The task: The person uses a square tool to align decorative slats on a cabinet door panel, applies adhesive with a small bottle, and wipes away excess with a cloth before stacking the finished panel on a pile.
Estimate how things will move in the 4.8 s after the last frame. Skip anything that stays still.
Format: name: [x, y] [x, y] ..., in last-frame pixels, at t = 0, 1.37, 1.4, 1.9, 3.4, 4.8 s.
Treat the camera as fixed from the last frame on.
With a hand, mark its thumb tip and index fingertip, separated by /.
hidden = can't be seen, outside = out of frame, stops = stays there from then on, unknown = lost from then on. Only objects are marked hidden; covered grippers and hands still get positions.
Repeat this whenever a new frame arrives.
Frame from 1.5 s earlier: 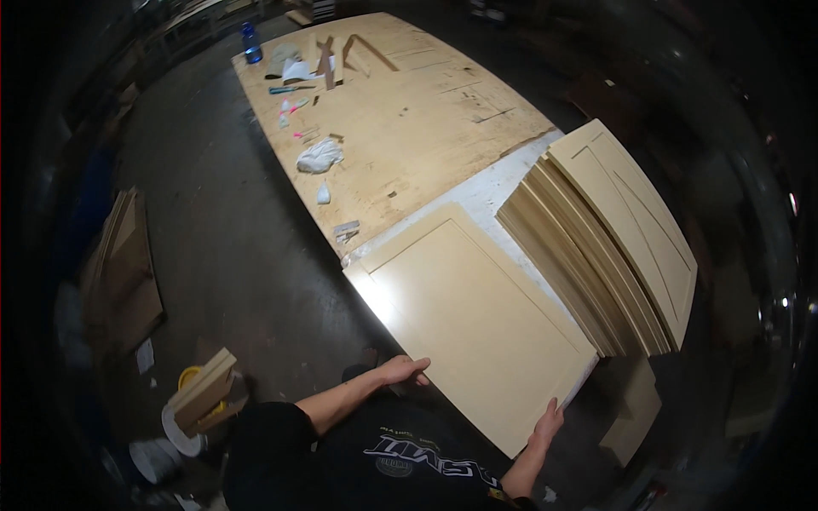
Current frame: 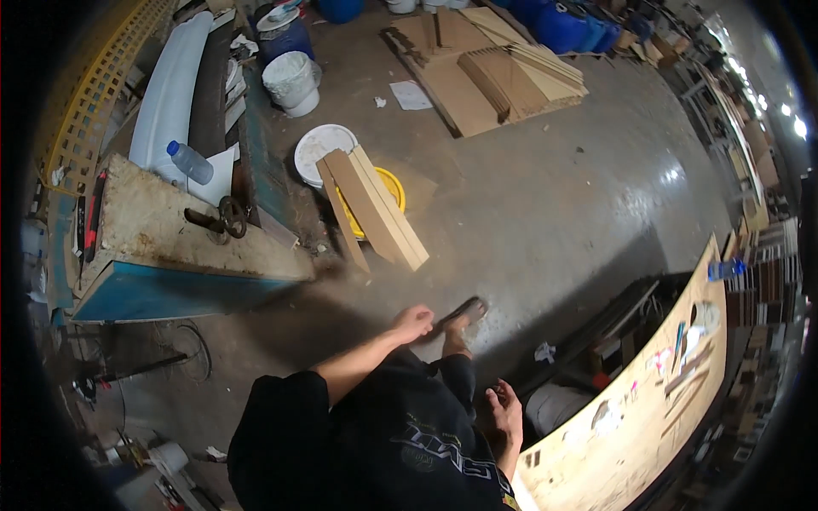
left hand: [432, 312]/[433, 313] [442, 185]/[447, 195] [440, 175]/[447, 187] [439, 141]/[450, 145] [487, 138]/[487, 139] [427, 399]/[433, 394]
right hand: [491, 389]/[500, 377] [470, 101]/[470, 110] [465, 97]/[465, 106] [418, 64]/[421, 73] [354, 162]/[354, 165] [300, 334]/[304, 332]

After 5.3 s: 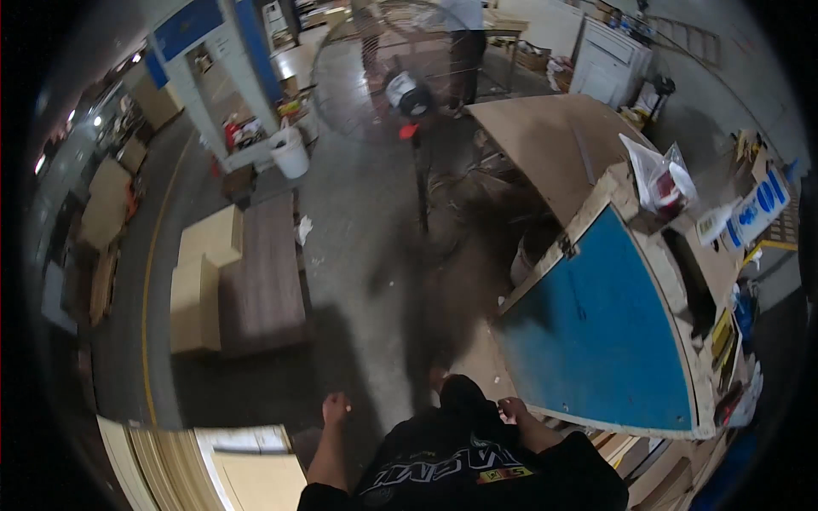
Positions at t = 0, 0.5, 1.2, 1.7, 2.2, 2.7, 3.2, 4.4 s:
pointed beige slat with grey back: hidden [637, 184] [637, 184] [637, 184] [637, 184] [637, 184] [637, 184] [621, 173]
grey-backed slat: hidden [646, 192] [646, 192] [646, 192] [646, 192] [637, 187] [623, 159] [638, 149]
left hand: [342, 391]/[347, 398] [382, 328]/[381, 325] [484, 184]/[480, 190] [514, 169]/[508, 173] [564, 175]/[563, 164] [565, 176]/[559, 166] [566, 176]/[560, 167] [567, 176]/[567, 167]
right hand: [497, 399]/[496, 402] [481, 273]/[480, 276] [549, 222]/[553, 225] [585, 194]/[596, 196] [611, 199]/[618, 200] [650, 213]/[653, 209] [630, 181]/[634, 182] [611, 179]/[619, 185]

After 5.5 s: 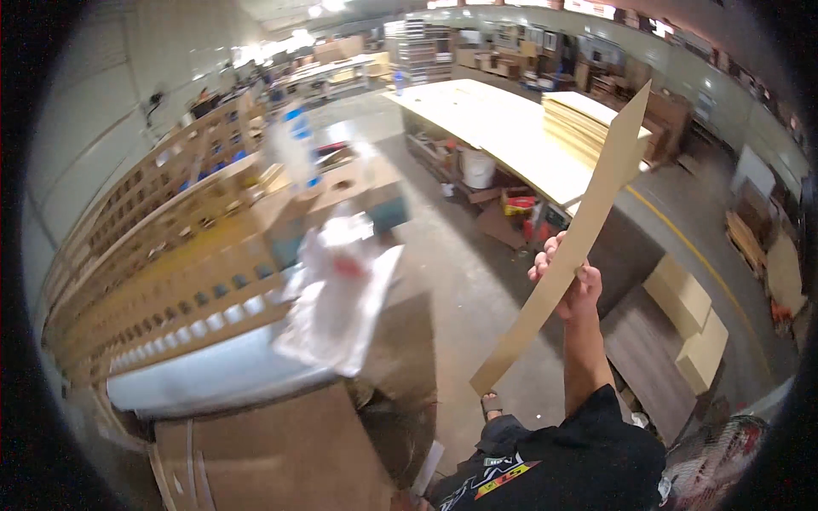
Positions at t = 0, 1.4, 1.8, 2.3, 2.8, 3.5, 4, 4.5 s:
beige slat with grey back: [428, 468] [466, 164] [473, 110] [505, 120] [515, 133] [527, 154] [525, 162] [528, 169]
pointed beige slat with grey back: [573, 249] [590, 174] [568, 173] [553, 160] stops
left hand: [414, 489]/[418, 489] [468, 172]/[460, 164] [465, 96]/[458, 95] [495, 108]/[495, 110] [514, 118]/[520, 122] [518, 139]/[522, 132] [518, 148]/[524, 141] [518, 147]/[525, 137]
right hand: [578, 267]/[553, 235] [593, 177]/[597, 173] [570, 165]/[573, 161] [548, 145]/[552, 142] [534, 156]/[542, 152] [537, 163]/[545, 158] [537, 168]/[545, 167] [539, 174]/[548, 172]

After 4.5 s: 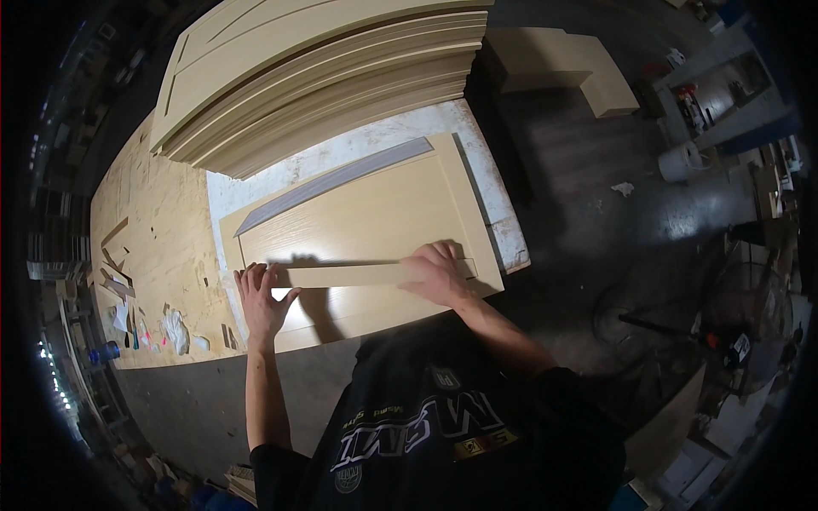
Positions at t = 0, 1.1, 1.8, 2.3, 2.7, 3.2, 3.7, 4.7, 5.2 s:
white cloth: [175, 331] [175, 331] [175, 331] [175, 331] [175, 331] [175, 331] [175, 331] [245, 272] [312, 279]
left hand: [298, 289]/[274, 264] [317, 288]/[299, 270] [324, 287]/[306, 265] [323, 287]/[304, 263] [288, 287]/[262, 276] [270, 284]/[256, 286] [267, 283]/[256, 286] [241, 301]/[245, 301] [262, 291]/[250, 281]
right hand: [403, 284]/[404, 260] [419, 279]/[418, 258] [425, 276]/[422, 254] [425, 277]/[419, 252] [414, 274]/[409, 253] [376, 267]/[375, 252] [358, 260]/[359, 252] [257, 261]/[255, 246] [336, 297]/[318, 279]

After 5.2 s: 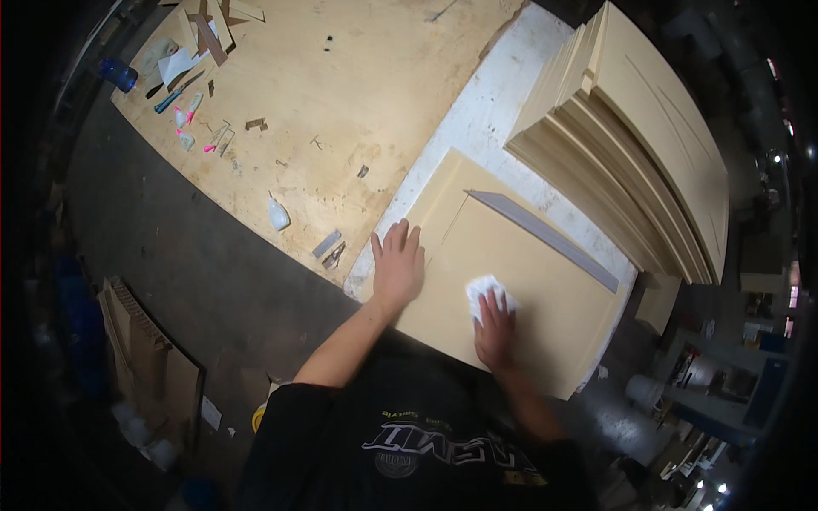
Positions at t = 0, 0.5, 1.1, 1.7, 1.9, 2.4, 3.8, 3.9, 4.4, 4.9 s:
white cloth: [488, 296] [475, 281] [450, 256] [446, 263] [483, 292] [474, 287] [438, 249] [458, 276] [534, 370] [425, 300]
left hand: [420, 252]/[414, 229] [417, 249]/[413, 228] [417, 252]/[415, 227] [411, 251]/[411, 227] [414, 251]/[413, 226] [414, 251]/[413, 227] [410, 247]/[408, 225] [407, 245]/[407, 224] [443, 288]/[443, 248] [426, 290]/[427, 264]
right hand: [474, 317]/[478, 292] [459, 303]/[460, 274] [437, 286]/[440, 258] [437, 288]/[438, 260] [458, 310]/[464, 284] [451, 306]/[455, 278] [428, 277]/[431, 251] [450, 303]/[454, 276] [537, 365]/[535, 355] [457, 318]/[457, 298]

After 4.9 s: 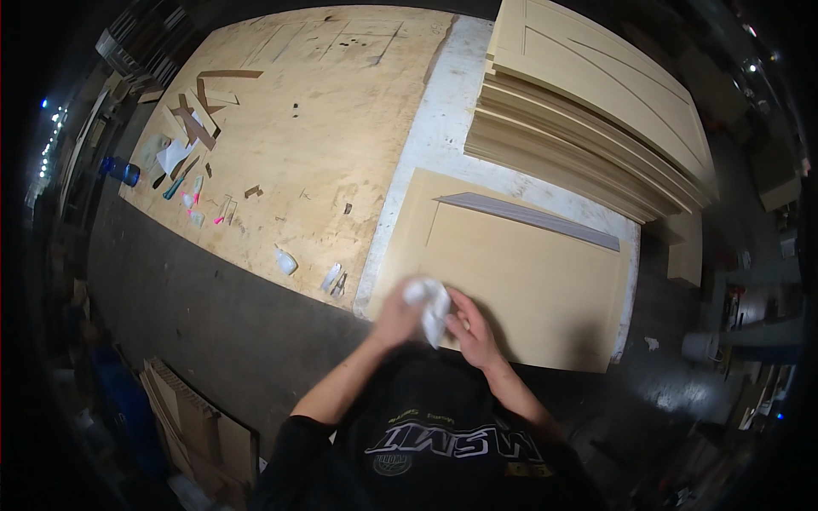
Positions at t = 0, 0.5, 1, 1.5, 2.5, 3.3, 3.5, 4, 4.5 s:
beige cabinet door panel: [506, 271] [506, 271] [506, 271] [506, 271] [506, 271] [501, 288] [503, 293] [502, 278] [502, 278]
white cloth: [429, 307] [304, 210] stops
left hand: [422, 294]/[418, 270] [413, 257]/[391, 240] [426, 263]/[401, 244] [422, 263]/[399, 242] [424, 288]/[414, 267] [397, 260]/[376, 246] [394, 261]/[376, 244] [451, 294]/[466, 271] [437, 288]/[456, 269]
right hand: [455, 311]/[452, 294] [447, 263]/[454, 254] [429, 261]/[444, 256] [432, 264]/[444, 255] [590, 321]/[598, 314] [592, 326]/[598, 321] [592, 329]/[600, 321] [544, 338]/[556, 321] [542, 332]/[552, 317]

